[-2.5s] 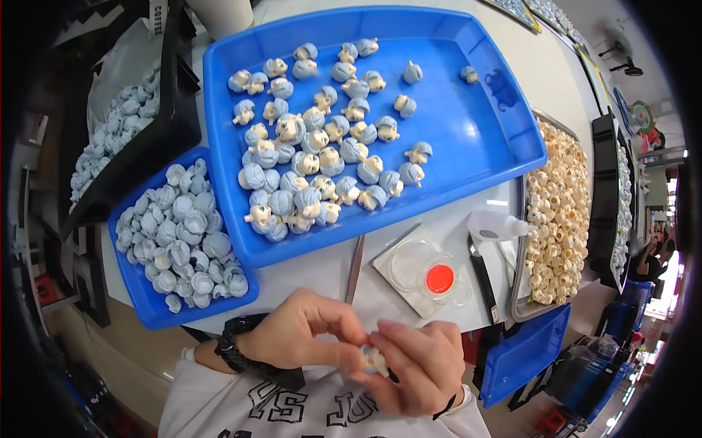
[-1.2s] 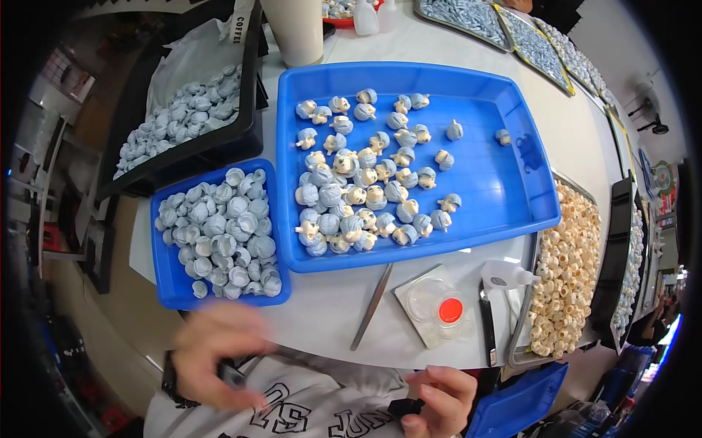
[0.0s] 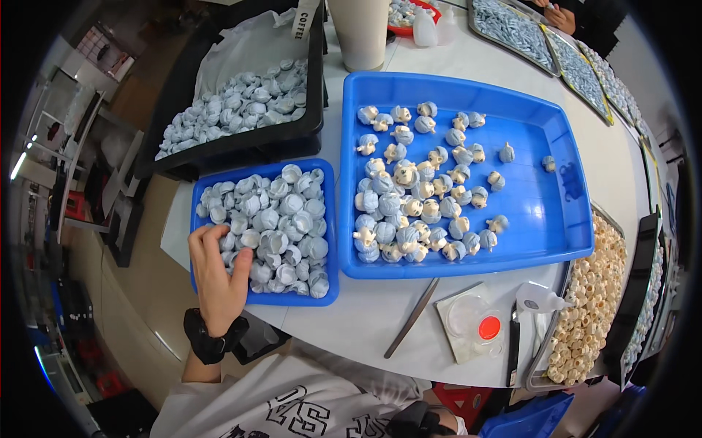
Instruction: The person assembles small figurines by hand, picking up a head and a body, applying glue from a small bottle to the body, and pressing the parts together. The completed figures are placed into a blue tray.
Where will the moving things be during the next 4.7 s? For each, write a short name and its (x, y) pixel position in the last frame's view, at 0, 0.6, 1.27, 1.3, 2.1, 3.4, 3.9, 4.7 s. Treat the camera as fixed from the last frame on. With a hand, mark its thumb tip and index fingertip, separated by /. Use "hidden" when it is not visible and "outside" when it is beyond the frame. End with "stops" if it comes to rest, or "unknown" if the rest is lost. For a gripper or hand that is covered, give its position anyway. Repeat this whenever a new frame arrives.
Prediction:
handful of light blue hair pieces: hidden hidden (177, 267) (174, 270) (374, 321) hidden hidden (393, 343)
left hand: (248, 251)/(223, 229) (211, 232)/(208, 222) (165, 241)/(177, 250) (159, 242)/(174, 253) (378, 271)/(385, 323) (411, 362)/(383, 396) (415, 359)/(400, 372) (410, 352)/(409, 351)
right hand: outside (551, 377)/(562, 370) (554, 369)/(569, 359) (556, 370)/(570, 359) (371, 423)/(375, 402) (407, 386)/(414, 380) (400, 374)/(412, 376) (412, 367)/(427, 357)

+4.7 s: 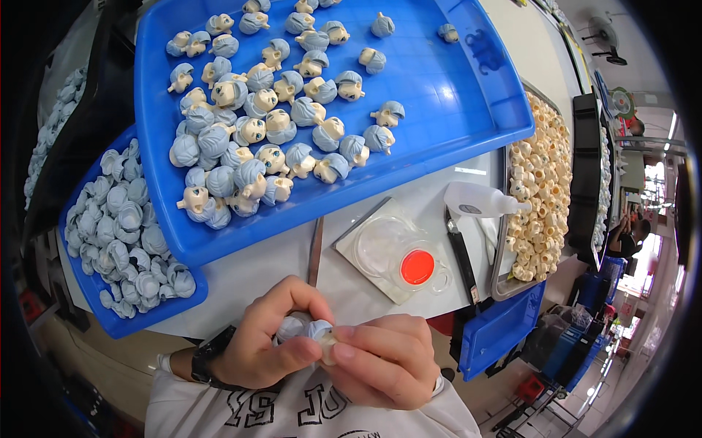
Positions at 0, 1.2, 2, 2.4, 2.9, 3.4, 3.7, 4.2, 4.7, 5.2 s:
handful of light blue hair pieces: (292, 328) (271, 317) (275, 319) (286, 327) (298, 349) (262, 328) (261, 344) (290, 319) (293, 323) (282, 328)
cream doll head: (328, 347) (431, 278) (387, 355) (328, 353) (350, 366) (245, 275) hidden hidden hidden hidden
light blue hair piece: (318, 331) (303, 321) (312, 330) (315, 333) (331, 364) (261, 302) (241, 147) stops
light blue hair piece: hidden hidden hidden hidden hidden hidden hidden (309, 314) (314, 324) (312, 328)
left hand: (312, 341)/(323, 323) (306, 356)/(313, 301) (304, 349)/(313, 310) (316, 339)/(328, 333) (332, 373)/(332, 358) (218, 312)/(300, 310) (238, 301)/(265, 334) (288, 296)/(326, 293) (311, 336)/(341, 317) (305, 338)/(338, 333)
right hand: (335, 343)/(339, 340) (433, 295)/(437, 257) (388, 354)/(404, 342) (328, 362)/(328, 332) (316, 372)/(344, 342) (497, 304)/(525, 277) (507, 257)/(517, 243) (513, 252)/(519, 236) (412, 369)/(428, 361) (312, 363)/(320, 373)

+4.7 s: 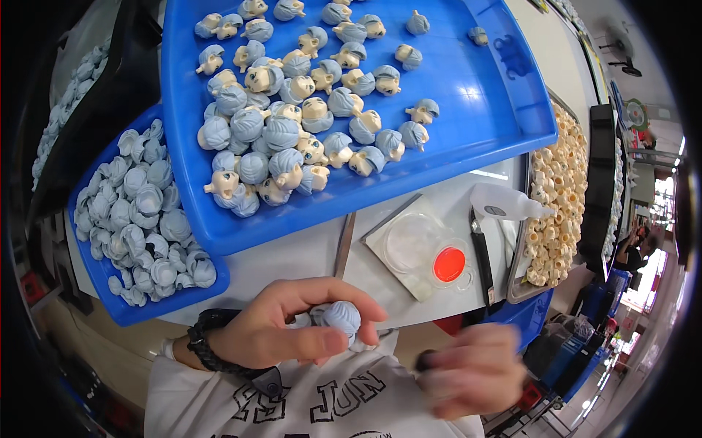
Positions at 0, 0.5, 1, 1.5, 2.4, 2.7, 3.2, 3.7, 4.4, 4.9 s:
handful of light blue hair pieces: (320, 318) (308, 323) (326, 327) (309, 326) (296, 307) (296, 304) (300, 313) (304, 320) (313, 332) (319, 340)
cream doll head: hidden hidden hidden (363, 376) (459, 276) (460, 276) (462, 284) (368, 342) (356, 336) (369, 350)
light blue hair piece: (342, 319) (339, 323) (360, 322) (349, 331) (332, 315) (337, 309) (350, 314) (355, 330) (349, 346) (360, 358)
left hand: (343, 332)/(367, 312) (337, 334)/(363, 329) (345, 332)/(374, 314) (336, 355)/(355, 307) (308, 310)/(346, 295) (312, 303)/(352, 292) (337, 328)/(360, 292) (346, 351)/(351, 316) (349, 323)/(367, 278) (353, 360)/(369, 335)
right hand: (435, 366)/(453, 358) (335, 359)/(345, 370) (349, 360)/(368, 358) (360, 383)/(374, 366) (458, 297)/(468, 255) (457, 295)/(469, 260) (452, 302)/(477, 284) (371, 345)/(380, 331) (335, 347)/(362, 308) (332, 380)/(374, 321)

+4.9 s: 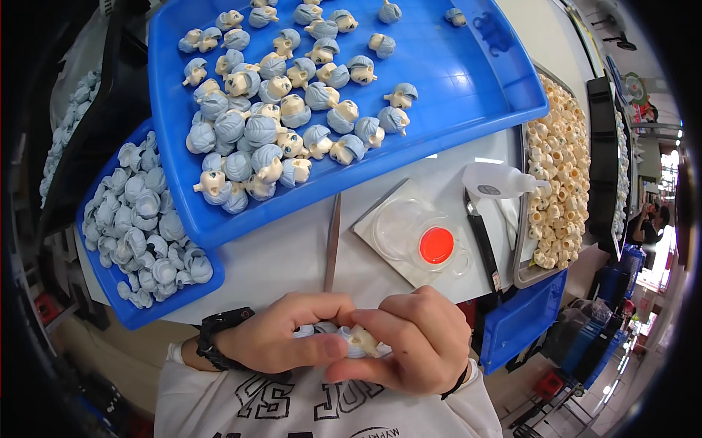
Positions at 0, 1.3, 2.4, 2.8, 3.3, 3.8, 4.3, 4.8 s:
handful of light blue hair pieces: (313, 331) (305, 339) (304, 316) (300, 315) stops
cream doll head: (363, 341) (362, 351) (336, 316) (329, 314) (324, 312) stops
light blue hair piece: (353, 348) (355, 365) (343, 332) (338, 330) (334, 326) stops
left hand: (343, 350)/(366, 327) (333, 363)/(361, 357) (315, 326)/(355, 327) (309, 329)/(354, 320) (306, 326)/(348, 317) (312, 321)/(337, 317) stops
right hand: (327, 372)/(365, 310) (329, 365)/(355, 321) (434, 282)/(490, 240) (442, 278)/(490, 240) (449, 279)/(504, 246) (451, 282)/(505, 250) (455, 284)/(503, 252) (451, 285)/(500, 253)

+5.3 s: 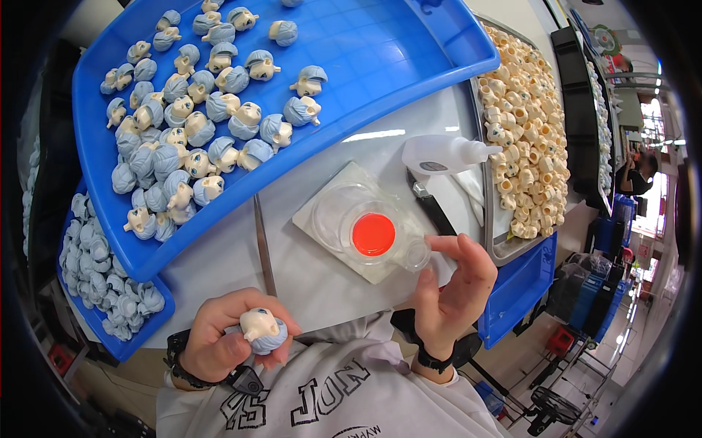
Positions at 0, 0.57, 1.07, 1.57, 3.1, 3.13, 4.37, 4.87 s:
right hand: (414, 275)/(459, 238) (414, 278)/(458, 246) (413, 273)/(454, 263) (416, 270)/(453, 257) (425, 296)/(437, 279) (425, 297)/(438, 279) (425, 320)/(445, 314) (433, 294)/(448, 290)

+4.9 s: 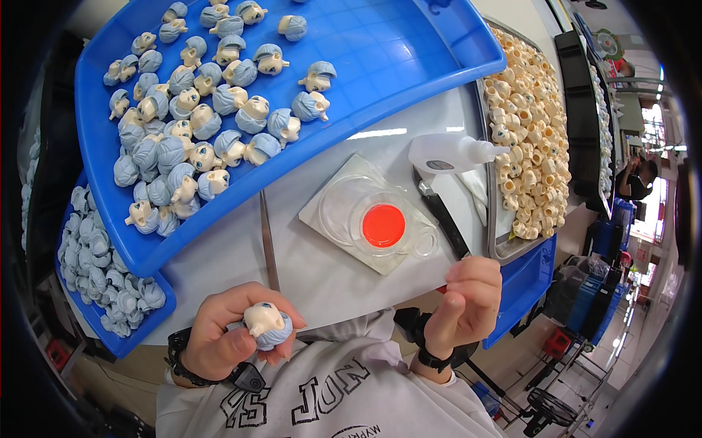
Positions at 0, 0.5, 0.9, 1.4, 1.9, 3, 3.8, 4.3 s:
handful of light blue hair pieces: (236, 326) (235, 327) (257, 350) (257, 353) (260, 356) (249, 353) (250, 346) (249, 346)
cream doll head: (262, 319) (262, 319) (296, 359) (295, 364) (300, 369) (282, 368) (284, 355) (284, 354)
light blue hair piece: (276, 332) (276, 332) (312, 356) (311, 361) (315, 363) (300, 364) (302, 352) (301, 351)
left hand: (236, 340)/(295, 317) (237, 338)/(296, 316) (283, 374)/(321, 342) (279, 383)/(320, 352) (286, 391)/(321, 352) (281, 388)/(306, 350) (273, 381)/(308, 336) (272, 378)/(308, 335)
right hand: (437, 292)/(452, 288) (434, 297)/(441, 287) (365, 335)/(369, 329) (369, 319)/(372, 311) (367, 324)/(368, 314) (368, 338)/(378, 328) (413, 264)/(434, 260) (402, 286)/(426, 281)

